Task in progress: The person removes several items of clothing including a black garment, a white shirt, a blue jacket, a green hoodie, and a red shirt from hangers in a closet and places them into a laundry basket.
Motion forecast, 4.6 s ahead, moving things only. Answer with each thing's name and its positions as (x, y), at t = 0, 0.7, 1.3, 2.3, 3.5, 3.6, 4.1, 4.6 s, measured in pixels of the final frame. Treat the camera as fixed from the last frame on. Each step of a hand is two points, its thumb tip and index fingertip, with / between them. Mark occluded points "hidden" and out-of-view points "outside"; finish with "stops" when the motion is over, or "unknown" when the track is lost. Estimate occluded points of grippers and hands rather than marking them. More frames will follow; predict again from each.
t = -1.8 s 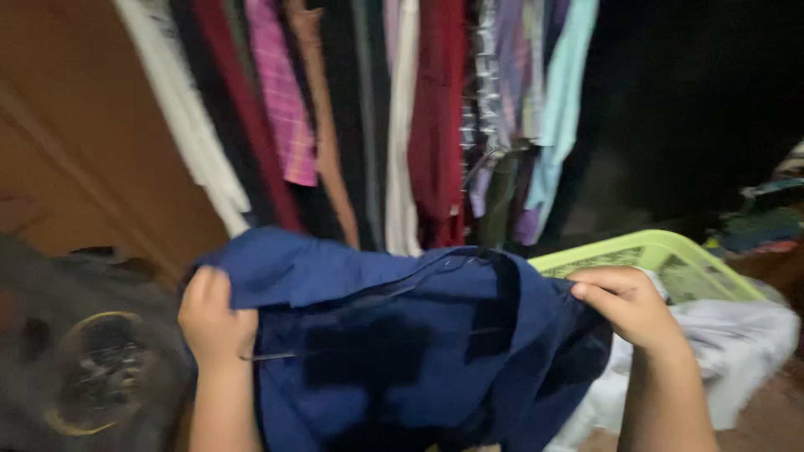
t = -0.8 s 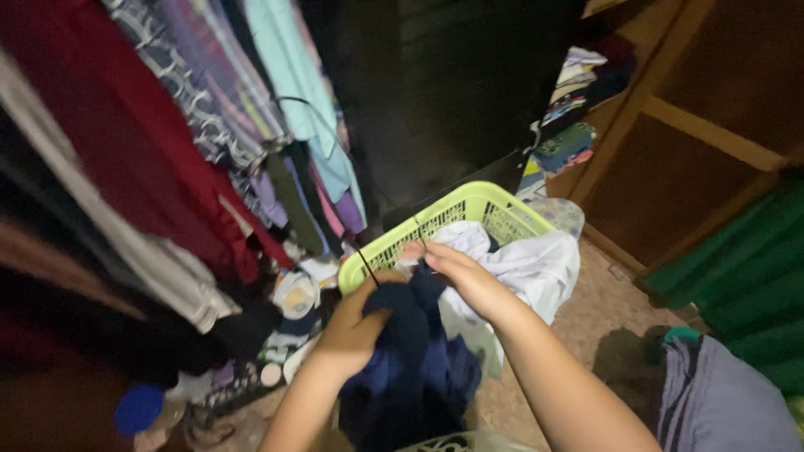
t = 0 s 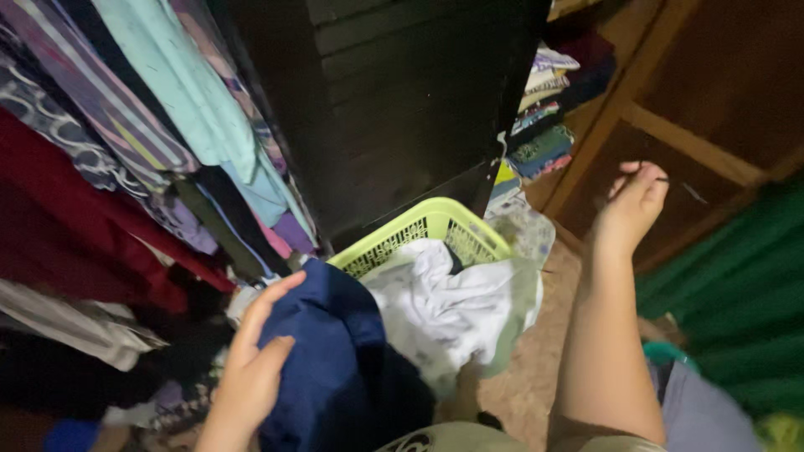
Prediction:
navy blue jacket: (333, 364) (438, 323) (430, 355) (414, 309) (362, 249) stops
black wire hanger: (616, 207) (597, 211) (580, 214) (580, 214) hidden hidden hidden hidden
left hand: (291, 341)/(297, 282) (420, 307)/(392, 256) (513, 323)/(434, 266) (394, 332)/(365, 310) outside outside outside outside
right hand: (645, 168)/(621, 173) (527, 224)/(535, 229) (482, 359)/(476, 342) (459, 285)/(448, 265) outside outside outside outside

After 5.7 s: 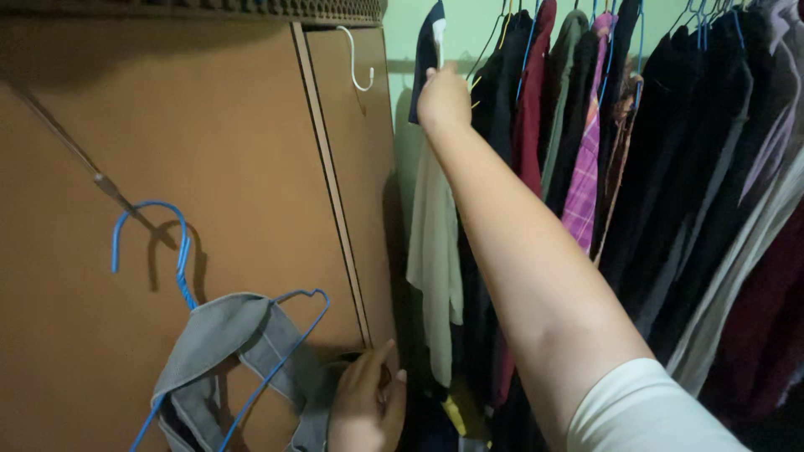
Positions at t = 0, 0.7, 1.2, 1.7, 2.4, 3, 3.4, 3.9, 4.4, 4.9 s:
white jacket with navy collar: (436, 220) (430, 220) (458, 275) outside outside outside outside outside outside outside
black wire hanger: hidden hidden hidden (703, 353) outside outside outside outside outside outside
left hand: (399, 374)/(387, 341) (414, 377)/(405, 347) (421, 388)/(410, 362) (661, 443)/(617, 392) outside outside outside outside outside outside
right hand: (431, 74)/(439, 80) (431, 42)/(429, 53) (560, 236)/(546, 226) outside unknown

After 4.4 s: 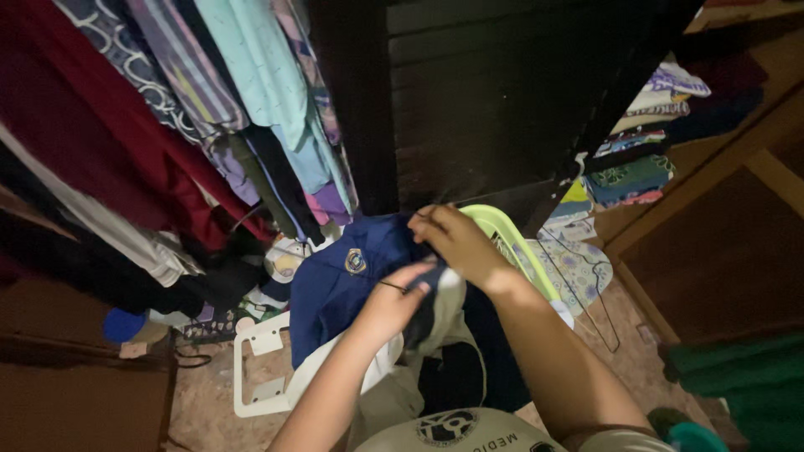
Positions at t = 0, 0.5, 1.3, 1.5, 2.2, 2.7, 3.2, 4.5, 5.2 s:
white jacket with navy collar: (408, 358) (427, 349) (372, 330) (377, 330) (386, 328) (374, 336) stops
black wire hanger: (358, 245) (666, 181) (599, 284) (600, 293) hidden hidden hidden hidden hidden
left hand: (424, 286)/(427, 261) (443, 301)/(453, 274) (478, 327)/(452, 318) (481, 327)/(451, 314) (483, 324)/(458, 315) (333, 402)/(322, 387) outside outside outside
right hand: (422, 230)/(414, 228) (715, 151)/(683, 158) (603, 254)/(595, 264) (601, 259)/(596, 270) (575, 259)/(584, 267) (441, 240)/(448, 241) (201, 370)/(208, 364) (19, 217)/(33, 208) outside

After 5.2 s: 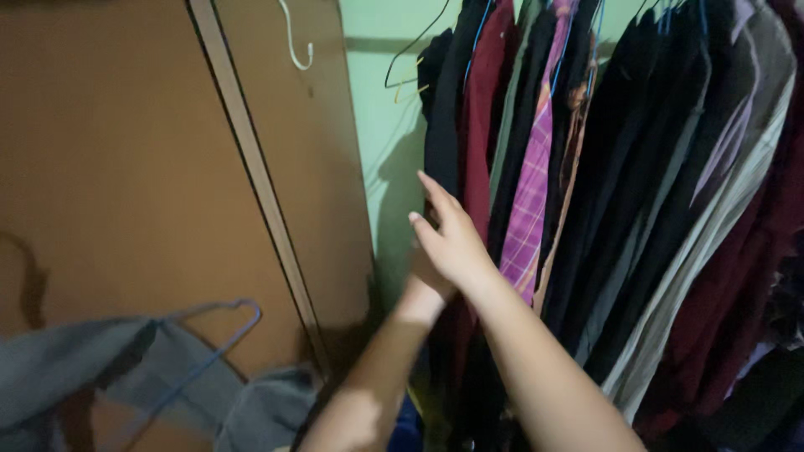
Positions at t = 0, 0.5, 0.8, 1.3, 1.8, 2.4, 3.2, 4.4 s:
black sleeveless top: (430, 126) (430, 126) (430, 126) (441, 151) (432, 179) outside hidden outside
yellow wire hanger: (410, 85) (410, 85) (410, 85) (433, 44) (402, 75) (614, 352) hidden outside
black wire hanger: (408, 56) (408, 56) (408, 56) (425, 6) (414, 18) (598, 290) hidden outside
left hand: (465, 247)/(431, 209) (486, 286)/(497, 246) (495, 298)/(504, 254) (492, 302)/(498, 260) (421, 264)/(422, 246) (541, 306)/(515, 272) unknown
right hand: (414, 215)/(423, 170) (512, 116)/(543, 83) (485, 20)/(488, 58) (467, 31)/(476, 40) (497, 96)/(508, 106) outside unknown

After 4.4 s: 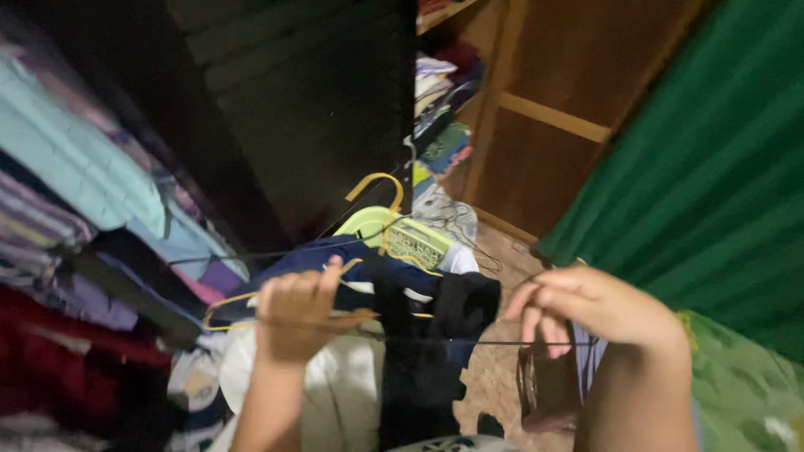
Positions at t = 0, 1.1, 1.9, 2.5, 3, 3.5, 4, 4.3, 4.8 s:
black sleeveless top: (427, 345) (416, 290) (453, 261) (430, 276) (405, 300) (408, 308) (344, 292) (360, 312) (350, 318)
yellow wire hanger: (371, 282) (356, 273) (422, 228) (406, 224) (405, 243) (412, 123) (453, 131) (463, 161) (441, 207)
black wire hanger: (377, 295) (482, 224) (554, 148) stops
left hand: (368, 311)/(334, 261) (377, 292)/(319, 288) (436, 248)/(396, 230) (397, 259)/(388, 263) (344, 344)/(339, 341) (334, 269)/(320, 268) (279, 189)/(254, 187) (398, 295)/(372, 313) (408, 313)/(383, 319)
right hand: (539, 292)/(515, 313) (487, 251)/(490, 244) (421, 184)/(400, 186) (402, 207)/(412, 208) (414, 204)/(432, 209) (441, 116)/(436, 136) (473, 103)/(470, 119) (478, 147)/(474, 155) (461, 214)/(459, 218)

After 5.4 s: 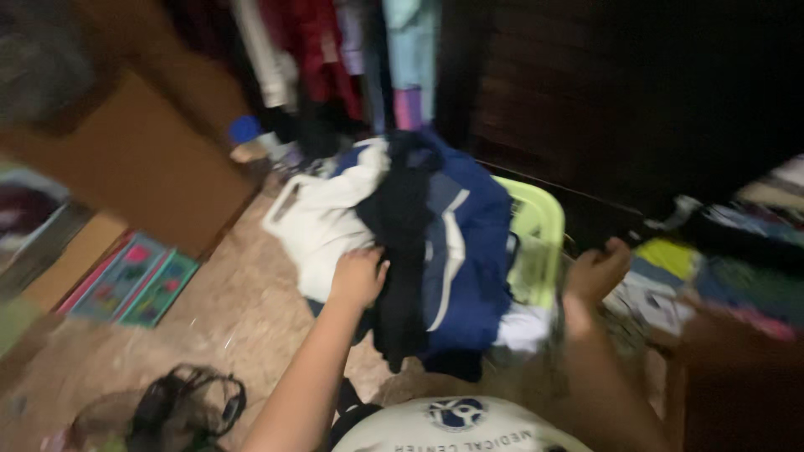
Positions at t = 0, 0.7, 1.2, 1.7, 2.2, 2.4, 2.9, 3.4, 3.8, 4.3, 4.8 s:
black collared shirt on hanger: hidden outside outside outside outside outside outside outside outside outside (119, 33)
left hand: (385, 264)/(379, 250) (45, 287)/(37, 283) outside (48, 151)/(38, 137) (52, 4)/outside outside outside outside outside outside outside
right hand: (599, 259)/(609, 249) (242, 186)/(232, 170) (134, 149)/(123, 135) (152, 62)/(146, 47) outside outside outside outside outside outside outside

